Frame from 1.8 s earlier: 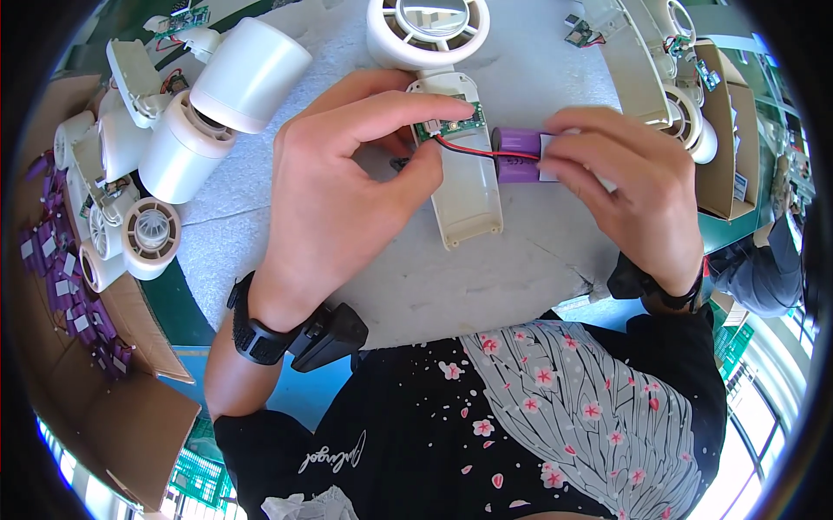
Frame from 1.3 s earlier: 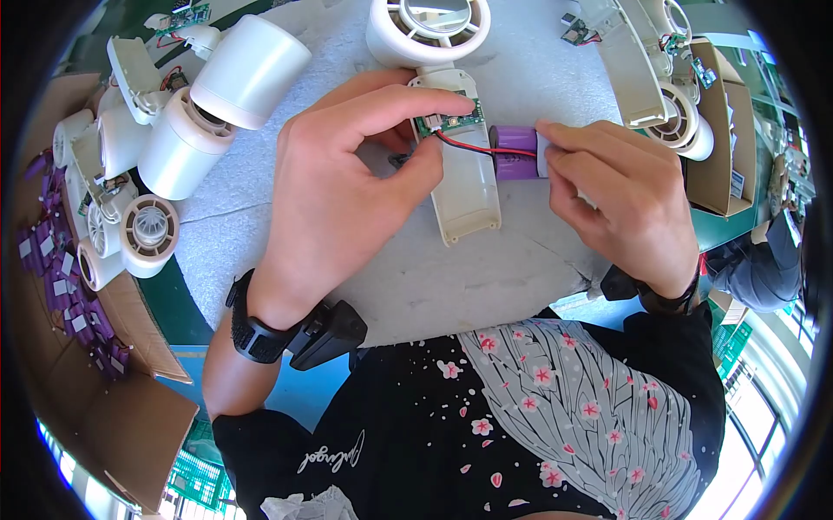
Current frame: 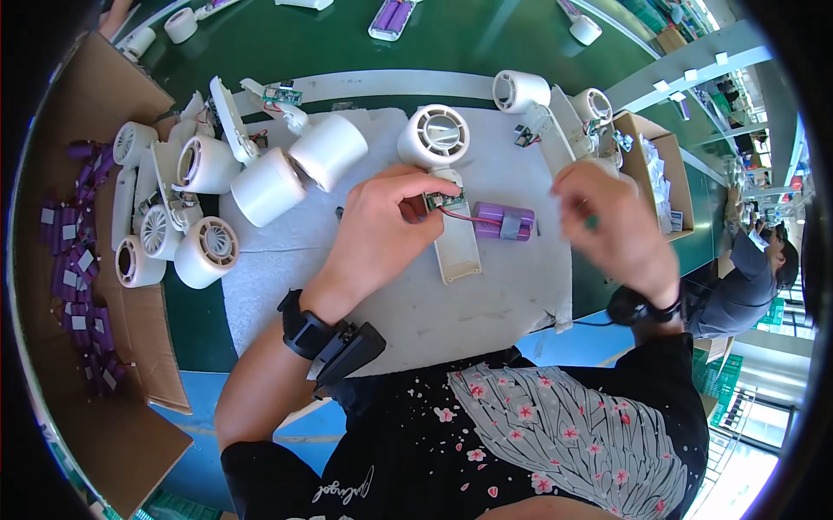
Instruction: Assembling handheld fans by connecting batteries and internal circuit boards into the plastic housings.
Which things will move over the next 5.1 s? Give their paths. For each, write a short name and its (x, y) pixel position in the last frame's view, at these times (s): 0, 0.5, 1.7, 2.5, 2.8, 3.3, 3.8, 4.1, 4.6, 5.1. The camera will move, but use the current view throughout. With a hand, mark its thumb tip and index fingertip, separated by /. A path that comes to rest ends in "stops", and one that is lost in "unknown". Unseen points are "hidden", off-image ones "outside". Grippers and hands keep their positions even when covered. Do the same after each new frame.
white handheld fan housing: (444, 178) (446, 169) (425, 193) (433, 196) (435, 195) (438, 191) (440, 188) (443, 182) (467, 186) (473, 5)
purple battery pack: (504, 222) (503, 221) (486, 278) (460, 271) (462, 268) (458, 265) (455, 260) (463, 270) (477, 255) (482, 23)
left hand: (434, 217)/(452, 191) (438, 211)/(459, 188) (438, 222)/(453, 189) (433, 219)/(454, 194) (432, 218)/(453, 193) (440, 234)/(454, 191) (447, 242)/(451, 193) (450, 241)/(457, 194) (450, 240)/(465, 189) (452, 208)/(451, 150)
right hand: (570, 216)/(568, 202) (505, 232)/(486, 194) (510, 318)/(472, 229) (477, 298)/(465, 243) (476, 292)/(481, 257) (472, 286)/(492, 263) (462, 285)/(457, 213) (458, 238)/(458, 208) (479, 274)/(460, 229) (484, 174)/(468, 107)

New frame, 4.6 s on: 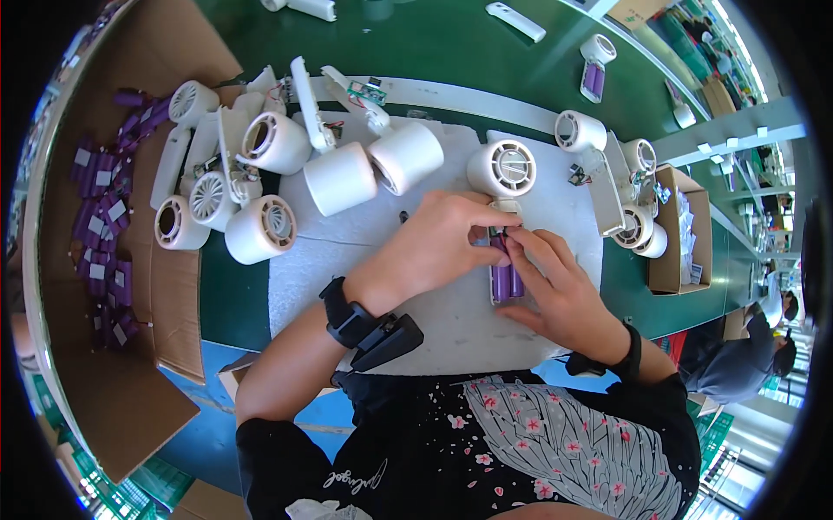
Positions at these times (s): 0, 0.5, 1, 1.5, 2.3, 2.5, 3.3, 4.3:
white handheld fan housing: (505, 205) (535, 32) (535, 32) (535, 32) (535, 32) (535, 32) (535, 32) hidden
purple battery pack: (505, 273) (541, 51) (541, 51) (541, 51) (541, 51) (541, 51) (541, 51) hidden
white handheld fan housing: (592, 162) (592, 162) (590, 147) (519, 192) (486, 203) (488, 203) (519, 203) (519, 203)
purple battery pack: hidden hidden hidden hidden hidden hidden (551, 229) (545, 257)
left hand: (497, 257)/(518, 213) (503, 228)/(511, 175) (514, 226)/(526, 188) (268, 113)/(274, 94) (104, 148)/(94, 157) (81, 146)/(80, 142) (525, 238)/(523, 194) (490, 247)/(504, 231)
right hand: (516, 292)/(508, 248) (541, 204)/(537, 142) (603, 179)/(603, 138) (525, 216)/(522, 188) (498, 220)/(502, 193) (500, 221)/(505, 193) (522, 231)/(547, 208) (515, 247)/(540, 241)

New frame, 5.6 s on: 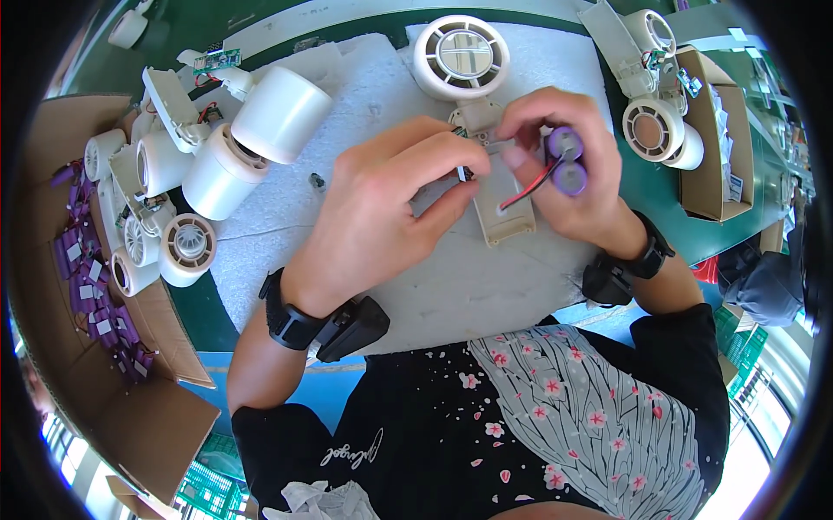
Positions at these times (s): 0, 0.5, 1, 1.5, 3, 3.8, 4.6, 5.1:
purple battery pack: (565, 160) (561, 154) (548, 161) (540, 156) (534, 164) (538, 153) (544, 150) (551, 159)
left hand: (459, 189)/(475, 168) (466, 191)/(476, 160) (464, 177)/(468, 151) (457, 182)/(479, 122) (442, 168)/(475, 128) (442, 159)/(460, 116) (457, 150)/(465, 128) (460, 171)/(478, 111)
right hand: (496, 159)/(505, 138) (503, 171)/(506, 131) (489, 170)/(490, 158) (485, 167)/(476, 151) (481, 162)/(489, 114) (483, 157)/(492, 109) (489, 149)/(483, 106) (500, 158)/(496, 126)

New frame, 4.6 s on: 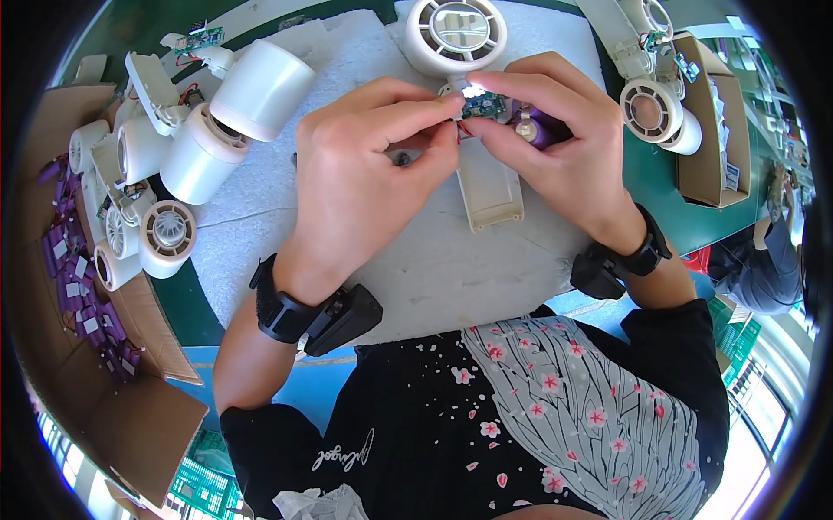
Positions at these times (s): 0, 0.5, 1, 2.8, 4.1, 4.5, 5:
white handheld fan housing: (472, 94) (472, 98) (471, 100) (459, 99) (453, 98) (453, 102) (469, 110)
purple battery pack: (541, 127) (548, 136) (544, 136) (522, 130) (541, 120) stops
left hand: (449, 127)/(459, 103) (453, 149)/(471, 87) (440, 132)/(464, 83) (440, 149)/(464, 103) (438, 139)/(467, 100) (437, 144)/(464, 104) (459, 159)/(485, 121)
right hand: (483, 127)/(477, 80) (494, 136)/(490, 102) (492, 131)/(484, 97) (538, 156)/(546, 143) (632, 122)/(627, 99) unknown

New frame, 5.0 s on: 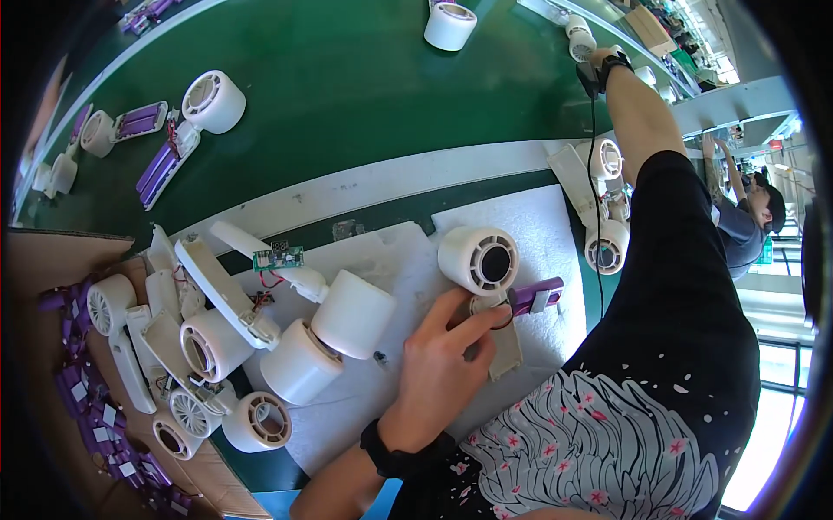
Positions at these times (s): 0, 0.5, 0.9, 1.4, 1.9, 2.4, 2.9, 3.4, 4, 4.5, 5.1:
white handheld fan housing: (489, 299) (500, 299) (490, 303) (485, 353) (470, 370) (477, 390) (471, 388) (523, 375) (507, 315) (500, 316) (496, 324)
purple battery pack: (536, 296) (536, 296) (536, 296) (536, 296) (536, 296) (536, 296) (536, 296) (529, 295) (544, 340) (516, 357) (495, 350)
white handheld fan housing: (582, 43) (564, 5) (551, 3) outside (146, 444) (112, 380) (118, 366) stops
left hand: (483, 331)/(501, 305) (493, 337)/(511, 311) (489, 324)/(508, 301) (484, 305)/(505, 284) (492, 288)/(514, 273) (496, 287)/(514, 266) (490, 304)/(513, 281) (469, 315)/(487, 285) (471, 322)/(486, 295) (471, 323)/(491, 295) (459, 324)/(491, 295)
right hand: (570, 37)/(571, 33) (564, 9)/(565, 7) (568, 7)/(579, 8) outside (174, 379)/(114, 366) (114, 369)/(101, 346) (602, 417)/(538, 327) (528, 310)/(508, 272) (571, 383)/(505, 312) (530, 384)/(505, 326) (505, 377)/(501, 338)

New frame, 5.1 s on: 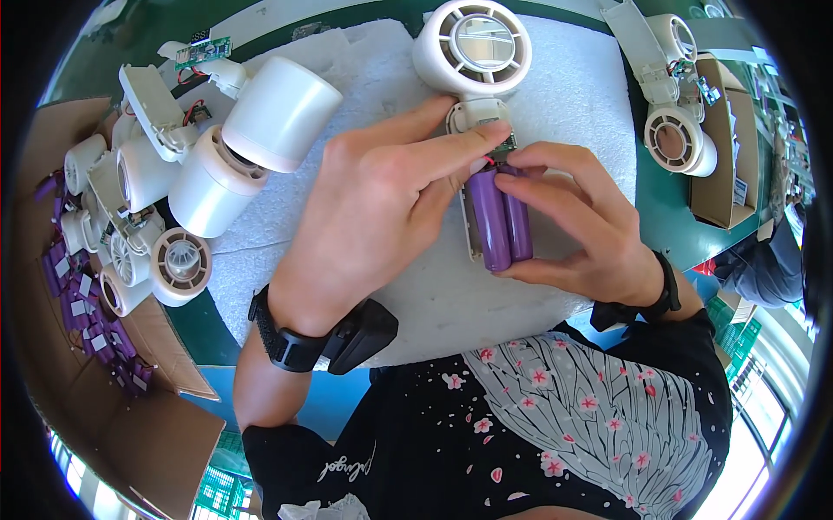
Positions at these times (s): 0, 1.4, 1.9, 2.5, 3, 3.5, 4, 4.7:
white handheld fan housing: (480, 117) (484, 110) outside outside stops
purple battery pack: (500, 217) (494, 203) outside hidden hidden hidden outside outside
white handheld fan housing: hidden hidden hidden hidden hidden outside outside (514, 171)
left hand: (450, 165)/(500, 125) (479, 193)/(497, 124) (506, 159)/(514, 74) outside outside (143, 348)/(125, 350) (147, 349)/(134, 337) (573, 204)/(560, 89)
right hand: (509, 264)/(509, 194) (505, 245)/(490, 168) (552, 32)/outside (420, 8)/outside unknown

